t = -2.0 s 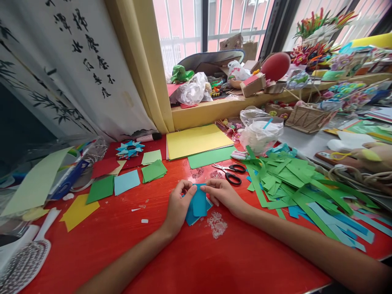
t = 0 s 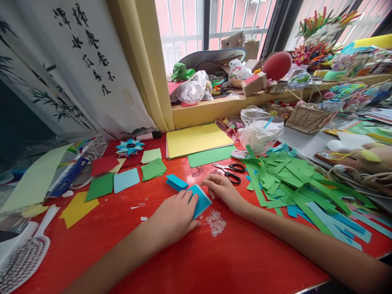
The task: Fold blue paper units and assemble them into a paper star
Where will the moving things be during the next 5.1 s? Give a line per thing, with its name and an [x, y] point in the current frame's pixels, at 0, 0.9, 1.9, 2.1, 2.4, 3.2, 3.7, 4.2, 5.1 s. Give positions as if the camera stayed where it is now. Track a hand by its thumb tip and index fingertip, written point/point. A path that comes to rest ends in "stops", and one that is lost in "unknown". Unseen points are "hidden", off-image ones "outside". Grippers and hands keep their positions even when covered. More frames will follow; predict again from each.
blue paper square: [200, 201] [200, 200] [206, 182] [204, 181] [200, 181] [199, 183] stops
left hand: [201, 217]/[200, 201] [188, 211]/[195, 209] [206, 199]/[205, 188] [199, 192]/[201, 191] [196, 184]/[197, 186] [197, 188]/[196, 180] stops
right hand: [204, 180]/[204, 187] [204, 181]/[204, 188] [210, 176]/[206, 174] [210, 177]/[205, 176] [209, 177]/[199, 183] [204, 183]/[203, 188] stops

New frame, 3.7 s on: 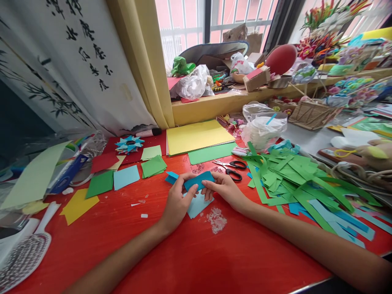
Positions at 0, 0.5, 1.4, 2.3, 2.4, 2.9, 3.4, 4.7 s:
blue paper square: [199, 181] [199, 181] [199, 181] [202, 189] [200, 193] [201, 192] [201, 192] [198, 177]
left hand: [196, 185]/[196, 178] [196, 185]/[197, 178] [196, 186]/[196, 178] [199, 187]/[202, 179] [200, 187]/[202, 177] [196, 184]/[196, 177] [196, 184]/[198, 178] [190, 179]/[189, 173]
right hand: [205, 181]/[205, 185] [204, 181]/[205, 187] [203, 183]/[205, 186] [203, 185]/[197, 172] [201, 188]/[196, 173] [202, 185]/[201, 192] [202, 186]/[198, 190] [203, 182]/[201, 184]

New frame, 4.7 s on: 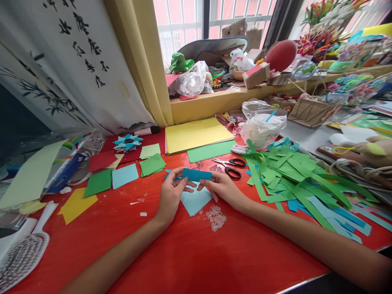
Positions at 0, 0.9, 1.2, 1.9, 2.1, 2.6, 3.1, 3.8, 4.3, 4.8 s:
blue paper square: [197, 175] [198, 180] [194, 196] [204, 196] [203, 196] [202, 193] [204, 196] [205, 209] [184, 178] [176, 173]
left hand: [188, 177]/[188, 171] [199, 183]/[197, 183] [196, 182]/[195, 186] [198, 182]/[197, 189] [197, 182]/[196, 189] [196, 181]/[193, 189] [198, 182]/[196, 189] [201, 186]/[198, 192] [172, 164]/[172, 169] [173, 166]/[175, 166]
right hand: [202, 180]/[200, 182] [205, 175]/[207, 181] [199, 186]/[205, 191] [201, 181]/[205, 185] [201, 181]/[205, 186] [201, 182]/[203, 188] [200, 184]/[205, 190] [198, 195]/[201, 200] [199, 194]/[199, 204] [209, 173]/[205, 180]

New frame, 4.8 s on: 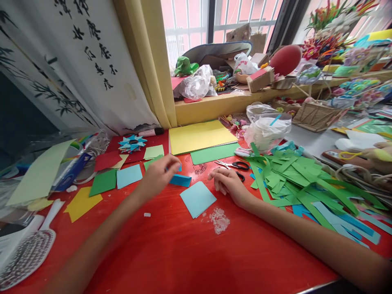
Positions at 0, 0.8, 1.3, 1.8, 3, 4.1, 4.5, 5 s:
blue paper square: [181, 174] [171, 167] stops
light blue paper square: [198, 198] [198, 198] [198, 198] [207, 199] [208, 198] [214, 203] [210, 202] [211, 202]
left hand: [178, 167]/[180, 167] [200, 211]/[205, 196] [200, 212]/[203, 198] [197, 205]/[204, 195] [203, 204]/[205, 180] [208, 217]/[212, 183] [204, 206]/[206, 178] [205, 207]/[211, 187]
right hand: [213, 175]/[209, 182] [212, 173]/[210, 180] [212, 174]/[209, 180] [214, 174]/[210, 180] [207, 185]/[203, 175] [212, 183]/[207, 173] [208, 188]/[207, 180] [204, 199]/[202, 187]

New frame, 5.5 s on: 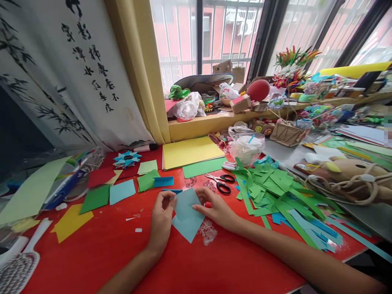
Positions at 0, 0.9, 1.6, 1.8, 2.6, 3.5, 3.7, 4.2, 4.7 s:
light blue paper square: [187, 207] [190, 203] [196, 201] [197, 200] [192, 204] [191, 207] [191, 207] [191, 208] [190, 210]
left hand: [175, 196]/[175, 196] [177, 201]/[178, 201] [190, 214]/[195, 214] [192, 216]/[197, 214] [189, 209]/[198, 200] [189, 205]/[194, 190] [190, 206]/[194, 191] [191, 208]/[194, 192] [189, 205]/[188, 192]
right hand: [194, 207]/[193, 197] [200, 201]/[193, 198] [205, 191]/[197, 199] [206, 191]/[200, 199] [196, 202]/[191, 195] [194, 203]/[190, 209] [194, 203]/[191, 210] [194, 204]/[193, 212] [194, 205]/[197, 216]

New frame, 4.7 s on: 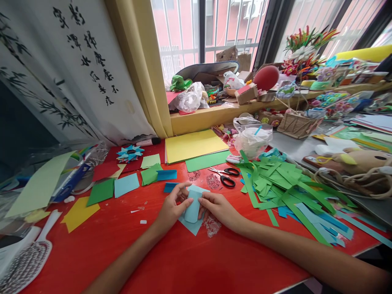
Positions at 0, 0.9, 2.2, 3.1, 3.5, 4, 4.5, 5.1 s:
light blue paper square: [194, 203] [194, 207] hidden [205, 174] stops
light blue paper square: [194, 226] [194, 226] [195, 202] [194, 197] [195, 206] [195, 209] [195, 209] [191, 210]
left hand: [192, 198]/[192, 185] [191, 196]/[187, 204] [194, 202]/[190, 209] [189, 198]/[191, 200] [198, 213]/[199, 193] [202, 216]/[197, 195] [203, 215]/[195, 198] [191, 199]/[192, 196]
right hand: [198, 198]/[201, 209] [198, 199]/[201, 210] [205, 185]/[207, 193] [214, 173]/[211, 167] [213, 175]/[207, 177] [202, 199]/[202, 200] [204, 196]/[201, 196] [201, 197]/[197, 191]

